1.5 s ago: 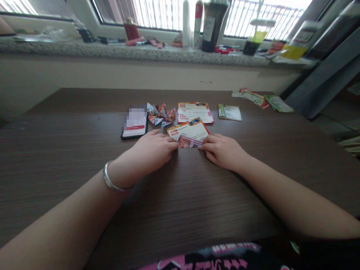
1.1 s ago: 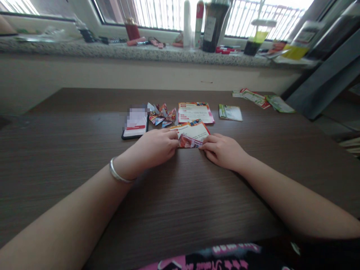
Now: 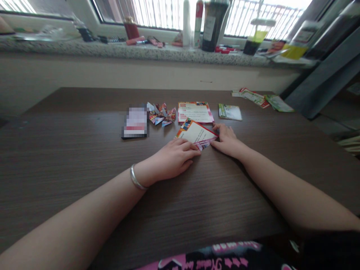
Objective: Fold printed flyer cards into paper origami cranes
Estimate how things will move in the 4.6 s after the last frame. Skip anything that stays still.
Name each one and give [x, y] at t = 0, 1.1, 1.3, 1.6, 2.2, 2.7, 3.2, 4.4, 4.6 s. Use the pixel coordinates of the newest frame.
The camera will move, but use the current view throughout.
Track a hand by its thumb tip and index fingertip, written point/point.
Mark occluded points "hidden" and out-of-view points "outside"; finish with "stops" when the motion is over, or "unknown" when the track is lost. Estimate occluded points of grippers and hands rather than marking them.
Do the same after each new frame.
colorful partly folded flyer: [195, 136] [195, 139] [199, 147] [201, 153] [196, 148] [195, 141] [197, 140] [206, 139] [207, 140]
left hand: [192, 161]/[202, 155] [189, 156]/[198, 151] [189, 156]/[198, 156] [186, 153]/[189, 158] [191, 163]/[194, 142] [189, 158]/[190, 146] [189, 152]/[190, 149] [187, 155]/[197, 144] [189, 157]/[198, 144]
right hand: [210, 141]/[211, 131] [219, 130]/[216, 126] [218, 130]/[215, 125] [218, 131]/[214, 126] [207, 150]/[199, 141] [207, 154]/[199, 145] [208, 157]/[198, 150] [209, 139]/[211, 140] [210, 139]/[212, 140]

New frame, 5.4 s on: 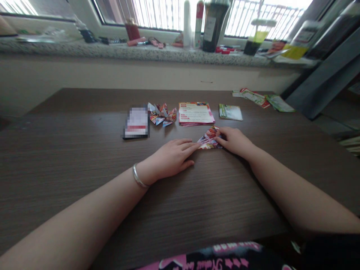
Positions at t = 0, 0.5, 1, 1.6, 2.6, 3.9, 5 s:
colorful partly folded flyer: [211, 140] [214, 140] [217, 138] [216, 137] [218, 136] [218, 136] [210, 134]
left hand: [194, 162]/[202, 145] [195, 163]/[204, 149] [196, 162]/[206, 147] [195, 162]/[204, 151] [198, 158]/[204, 152] [195, 156]/[199, 152] [194, 159]/[202, 151]
right hand: [215, 138]/[216, 140] [219, 139]/[221, 142] [218, 137]/[218, 136] [207, 145]/[211, 146] [207, 144]/[210, 145] [208, 143]/[210, 145] [203, 144]/[205, 141]

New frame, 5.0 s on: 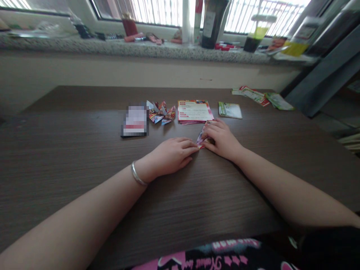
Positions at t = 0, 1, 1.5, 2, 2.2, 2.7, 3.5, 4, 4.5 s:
left hand: [191, 158]/[200, 150] [191, 157]/[196, 153] [191, 158]/[197, 153] [191, 158]/[196, 153] [191, 157]/[199, 151] [192, 157]/[199, 150] [189, 158]/[194, 156] [188, 159]/[194, 157] [187, 158]/[192, 161]
right hand: [201, 143]/[203, 140] [206, 148]/[200, 148] [207, 146]/[206, 147] [207, 147]/[206, 148] [203, 146]/[206, 146] [199, 144]/[209, 140] [207, 138]/[213, 133] [213, 135]/[218, 130] [218, 131]/[222, 128]

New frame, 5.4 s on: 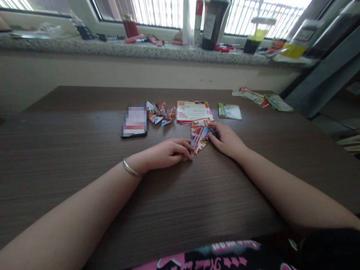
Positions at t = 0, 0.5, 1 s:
colorful partly folded flyer: [201, 135] [194, 144] [194, 143]
left hand: [185, 156]/[194, 162] [191, 157]/[193, 138] [192, 158]/[193, 137]
right hand: [209, 136]/[207, 126] [201, 146]/[194, 133] [206, 140]/[200, 126]

